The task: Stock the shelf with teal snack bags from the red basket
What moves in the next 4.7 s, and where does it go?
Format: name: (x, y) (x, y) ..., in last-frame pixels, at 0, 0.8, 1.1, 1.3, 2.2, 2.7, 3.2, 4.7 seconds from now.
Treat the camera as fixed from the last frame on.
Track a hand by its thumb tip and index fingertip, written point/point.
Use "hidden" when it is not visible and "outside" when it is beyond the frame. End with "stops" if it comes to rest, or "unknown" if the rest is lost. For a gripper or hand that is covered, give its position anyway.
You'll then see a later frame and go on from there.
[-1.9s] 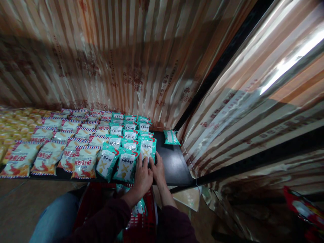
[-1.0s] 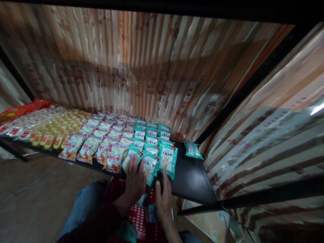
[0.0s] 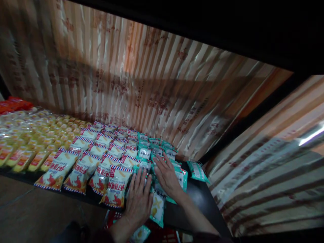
left hand: (152, 193)/(151, 177) (150, 188)/(150, 172) (150, 187)/(149, 172) (151, 188)/(151, 173) (150, 186)/(151, 171) (161, 207)/(162, 187) stops
right hand: (155, 169)/(153, 160) (150, 150)/(147, 147) (148, 149)/(146, 147) (148, 143)/(147, 141) (155, 140)/(152, 140) (164, 150)/(160, 154) unknown

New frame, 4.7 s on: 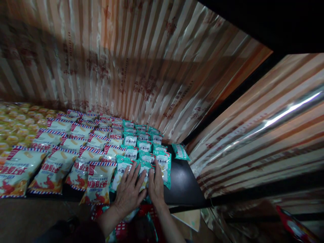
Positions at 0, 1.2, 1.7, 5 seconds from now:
left hand: (146, 189)/(147, 171) (102, 198)/(101, 184) (109, 191)/(109, 177) (139, 232)/(133, 222)
right hand: (152, 170)/(154, 160) (141, 186)/(149, 173) (141, 185)/(149, 173) (151, 222)/(147, 225)

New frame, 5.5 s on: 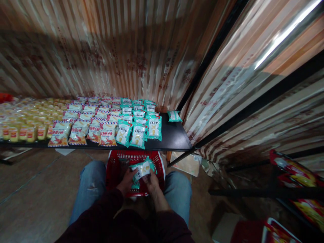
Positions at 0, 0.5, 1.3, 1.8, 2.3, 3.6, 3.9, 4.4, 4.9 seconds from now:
teal snack bag: (143, 169) (138, 173) (142, 172) (139, 171) (132, 171) (143, 174) (145, 174) (158, 165) (161, 136)
left hand: (139, 167)/(137, 167) (135, 166)/(134, 163) (134, 159)/(134, 159) (138, 162)/(140, 166) (134, 166)/(138, 168) (143, 170)/(142, 169) (146, 171)/(144, 170) (158, 162)/(156, 160) (158, 140)/(153, 133)
right hand: (151, 166)/(149, 169) (145, 165)/(145, 165) (148, 171)/(146, 170) (136, 180)/(140, 170) (137, 179)/(135, 174) (148, 173)/(149, 168) (152, 173)/(151, 169) (165, 165)/(163, 161) (164, 140)/(167, 134)

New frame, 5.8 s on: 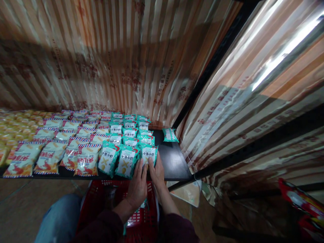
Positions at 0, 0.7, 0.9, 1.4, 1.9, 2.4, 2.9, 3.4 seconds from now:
left hand: (142, 179)/(147, 164) (141, 180)/(147, 166) (147, 179)/(150, 167) (152, 173)/(155, 162) (150, 172)/(155, 161) (150, 172)/(155, 161) (152, 174)/(155, 161) (150, 176)/(155, 163)
right hand: (151, 159)/(155, 149) (150, 158)/(154, 149) (160, 151)/(159, 145) (160, 136)/(151, 133) (158, 131)/(150, 130) (158, 126)/(151, 126) (156, 124)/(150, 124) (172, 147)/(165, 143)

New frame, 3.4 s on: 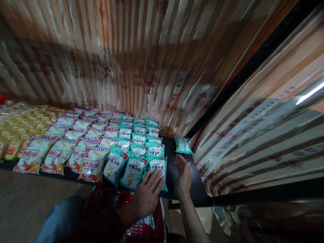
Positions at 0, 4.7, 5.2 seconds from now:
right hand: (188, 162)/(178, 154) (141, 239)/(138, 241) (136, 220)/(135, 211)

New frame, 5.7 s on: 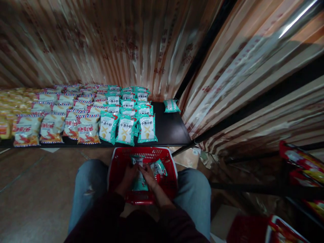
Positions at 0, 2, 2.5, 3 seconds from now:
teal snack bag: (137, 164) (137, 168) (136, 167) (132, 171)
right hand: (140, 165)/(140, 164) (138, 173)/(138, 173) (135, 176)/(138, 167) (141, 172)/(139, 167)

